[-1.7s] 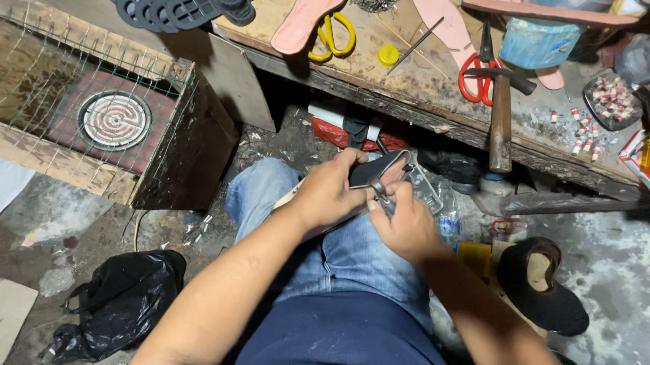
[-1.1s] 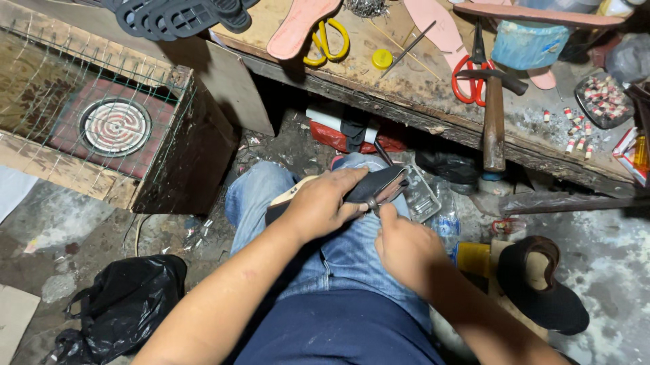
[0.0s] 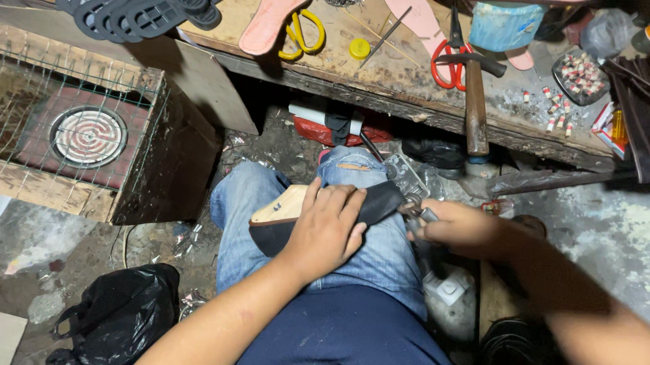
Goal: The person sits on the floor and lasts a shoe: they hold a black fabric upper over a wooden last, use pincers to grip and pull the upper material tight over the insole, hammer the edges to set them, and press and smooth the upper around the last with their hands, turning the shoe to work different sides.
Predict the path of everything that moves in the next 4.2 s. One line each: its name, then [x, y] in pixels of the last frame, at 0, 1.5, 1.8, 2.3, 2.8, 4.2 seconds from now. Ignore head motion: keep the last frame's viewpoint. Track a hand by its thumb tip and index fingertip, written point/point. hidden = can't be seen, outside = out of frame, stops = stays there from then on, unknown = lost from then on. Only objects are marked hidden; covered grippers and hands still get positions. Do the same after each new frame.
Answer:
black shoe upper on wooden last: [323, 215] [326, 185] [324, 189] [321, 209] [324, 199] [317, 206]
metal pincers: [427, 217] [387, 187] [390, 200] [382, 210] [374, 211] [389, 204]
left hand: [362, 230]/[362, 191] [354, 183]/[355, 151] [353, 188]/[355, 155] [362, 211]/[361, 173] [360, 197]/[358, 166] [366, 204]/[358, 172]
right hand: [419, 233]/[407, 229] [368, 184]/[385, 170] [380, 210]/[377, 191] [375, 221]/[387, 210] [376, 226]/[383, 219] [389, 221]/[389, 192]

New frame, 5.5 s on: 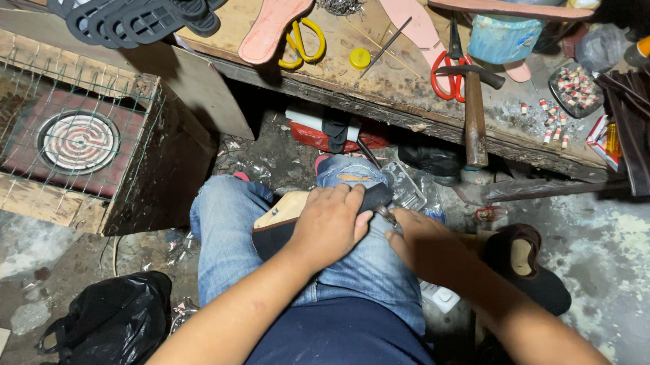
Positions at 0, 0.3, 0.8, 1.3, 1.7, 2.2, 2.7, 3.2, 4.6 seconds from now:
black shoe upper on wooden last: [319, 218] [319, 202] [321, 216] [318, 218] [313, 212] [314, 208] [320, 209] [333, 206] [319, 201]
metal pincers: [392, 221] [384, 211] [398, 215] [391, 214] [381, 208] [381, 205] [387, 209] [407, 214] [386, 208]
left hand: [369, 219]/[361, 191] [362, 199]/[359, 175] [373, 208]/[369, 187] [371, 206]/[364, 192] [368, 196]/[358, 191] [372, 191]/[365, 179] [378, 199]/[371, 185] [394, 206]/[391, 183] [376, 199]/[373, 179]
right hand: [391, 237]/[393, 216] [372, 216]/[379, 201] [396, 230]/[395, 214] [387, 224]/[392, 210] [379, 218]/[386, 207] [382, 212]/[386, 207] [390, 217]/[396, 211] [408, 224]/[415, 217] [392, 216]/[397, 209]

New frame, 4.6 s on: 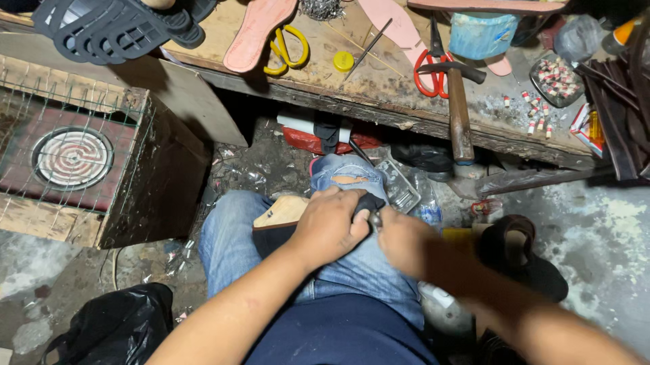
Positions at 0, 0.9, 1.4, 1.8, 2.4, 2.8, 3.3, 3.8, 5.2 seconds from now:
black shoe upper on wooden last: [315, 221] [309, 212] [314, 214] [317, 218] [312, 209] [316, 219] [311, 216] [311, 209] [323, 188]
metal pincers: [378, 222] [369, 211] [374, 221] [379, 219] [372, 220] [367, 221] [369, 219] [362, 227] [386, 266]
wooden-handled hammer: [458, 105] [458, 105] [458, 105] [458, 105] [458, 105] [458, 105] [458, 105] [458, 105] [465, 125]
left hand: [366, 217]/[363, 198] [361, 204]/[356, 197] [362, 210]/[361, 187] [365, 216]/[364, 194] [359, 198]/[359, 188] [350, 219]/[354, 191] [350, 220]/[354, 192] [345, 211]/[356, 188] [358, 190]/[357, 181]
right hand: [384, 229]/[388, 223] [371, 220]/[377, 215] [372, 223]/[379, 221] [379, 232]/[384, 221] [372, 212]/[376, 208] [374, 233]/[380, 221] [371, 242]/[376, 228] [342, 248]/[357, 251] [453, 177]/[447, 152]

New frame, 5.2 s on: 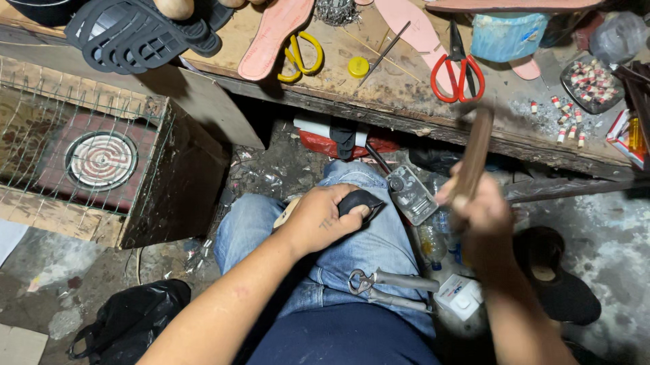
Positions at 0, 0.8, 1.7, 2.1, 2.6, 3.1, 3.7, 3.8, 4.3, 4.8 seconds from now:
black shoe upper on wooden last: [329, 211] [324, 216] [338, 203] [316, 225] [319, 226] [317, 227] [321, 231] [327, 228] [266, 214] [262, 238]
wooden-handled hammer: [473, 154] [430, 198] [429, 218] [437, 204] [434, 194] [413, 213] [426, 163] [444, 125] [457, 86] [457, 86]
left hand: [363, 214]/[363, 204] [369, 225]/[370, 204] [349, 220]/[341, 183] [325, 234]/[338, 194] [328, 233]/[343, 198] [324, 236]/[334, 199] [326, 244]/[319, 201] [335, 245]/[325, 198] [272, 221]/[260, 167] [220, 243]/[232, 215]
right hand: [462, 202]/[458, 175] [399, 216]/[403, 215] [394, 216]/[404, 212] [414, 227]/[421, 216] [423, 229]/[426, 224] [396, 241]/[403, 235] [418, 198]/[442, 177] [440, 163]/[460, 139] [396, 135]/[406, 115] [308, 199]/[298, 196]

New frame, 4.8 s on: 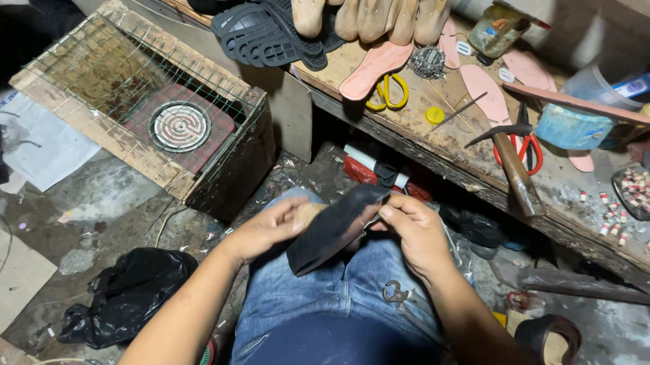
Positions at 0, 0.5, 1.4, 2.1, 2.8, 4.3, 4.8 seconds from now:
black shoe upper on wooden last: [335, 228] [360, 234] [77, 187] [162, 137] [160, 133] [86, 182] [263, 170]
left hand: [302, 220]/[311, 202] [324, 289]/[318, 237] [122, 209]/[76, 221] [161, 165]/[138, 163] [159, 154]/[141, 158] [113, 201]/[66, 212] [237, 251]/[220, 185]
right hand: [387, 207]/[377, 202] [396, 217]/[395, 196] [403, 206]/[404, 196] [388, 196]/[395, 185] [380, 190]/[387, 180] [370, 194]/[375, 179] [293, 171]/[299, 138]

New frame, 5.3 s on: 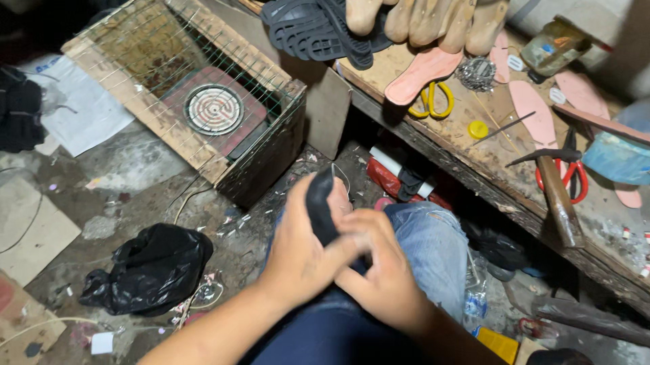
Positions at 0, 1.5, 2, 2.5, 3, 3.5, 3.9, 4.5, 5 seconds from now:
black shoe upper on wooden last: [327, 213] [364, 233] [388, 228] [395, 237] [370, 201] [372, 225] [364, 224] [360, 214] [357, 233]
metal pincers: hidden [381, 267] [418, 266] [442, 271] [385, 222] [380, 260] [388, 258] [381, 240] [370, 278]
left hand: [357, 243]/[318, 183] [377, 248]/[384, 220] [413, 259]/[410, 213] [437, 273]/[443, 231] [381, 212]/[383, 179] [385, 235]/[391, 202] [369, 237]/[375, 210] [370, 225]/[375, 201] [367, 244]/[372, 223]
right hand: [334, 270]/[347, 229] [364, 272]/[365, 267] [411, 289]/[395, 259] [448, 293]/[456, 256] [376, 220]/[392, 212] [388, 300]/[398, 265] [385, 282]/[386, 266] [373, 237]/[385, 229] [364, 311]/[365, 287]

